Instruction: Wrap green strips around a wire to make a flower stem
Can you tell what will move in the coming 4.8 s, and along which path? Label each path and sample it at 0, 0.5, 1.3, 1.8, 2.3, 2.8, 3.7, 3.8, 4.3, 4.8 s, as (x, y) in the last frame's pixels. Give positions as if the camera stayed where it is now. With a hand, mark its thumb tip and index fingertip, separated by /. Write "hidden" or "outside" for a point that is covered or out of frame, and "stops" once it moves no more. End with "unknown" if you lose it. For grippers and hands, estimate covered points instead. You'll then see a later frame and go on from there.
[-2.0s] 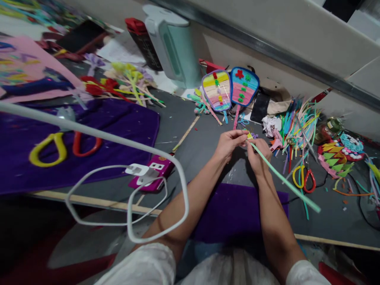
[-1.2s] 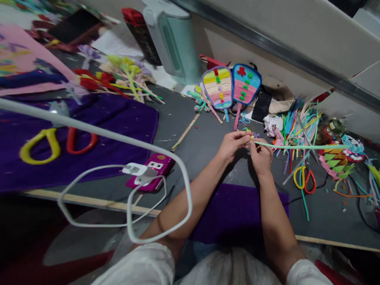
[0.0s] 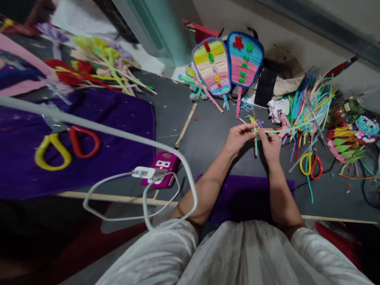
light green pipe cleaner: (282, 131) (296, 134) (294, 132) (294, 136) (293, 131) (291, 131) (294, 131) (297, 130) (291, 133) (296, 133)
left hand: (259, 134)/(258, 128) (260, 136)/(257, 129) (254, 128)/(255, 131) (256, 132)/(254, 134) (258, 132)/(256, 134) (259, 134)/(253, 137) (260, 135)/(255, 136) (261, 135)/(255, 136) (261, 134)/(257, 138) (262, 138)/(257, 137)

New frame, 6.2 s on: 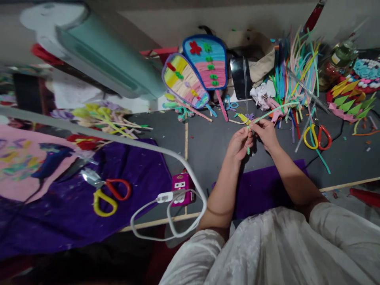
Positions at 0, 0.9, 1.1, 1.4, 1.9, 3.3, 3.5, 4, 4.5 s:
light green pipe cleaner: (274, 110) (280, 115) (277, 112) (285, 111) (276, 113) (280, 113) (277, 107) (280, 109) (282, 108)

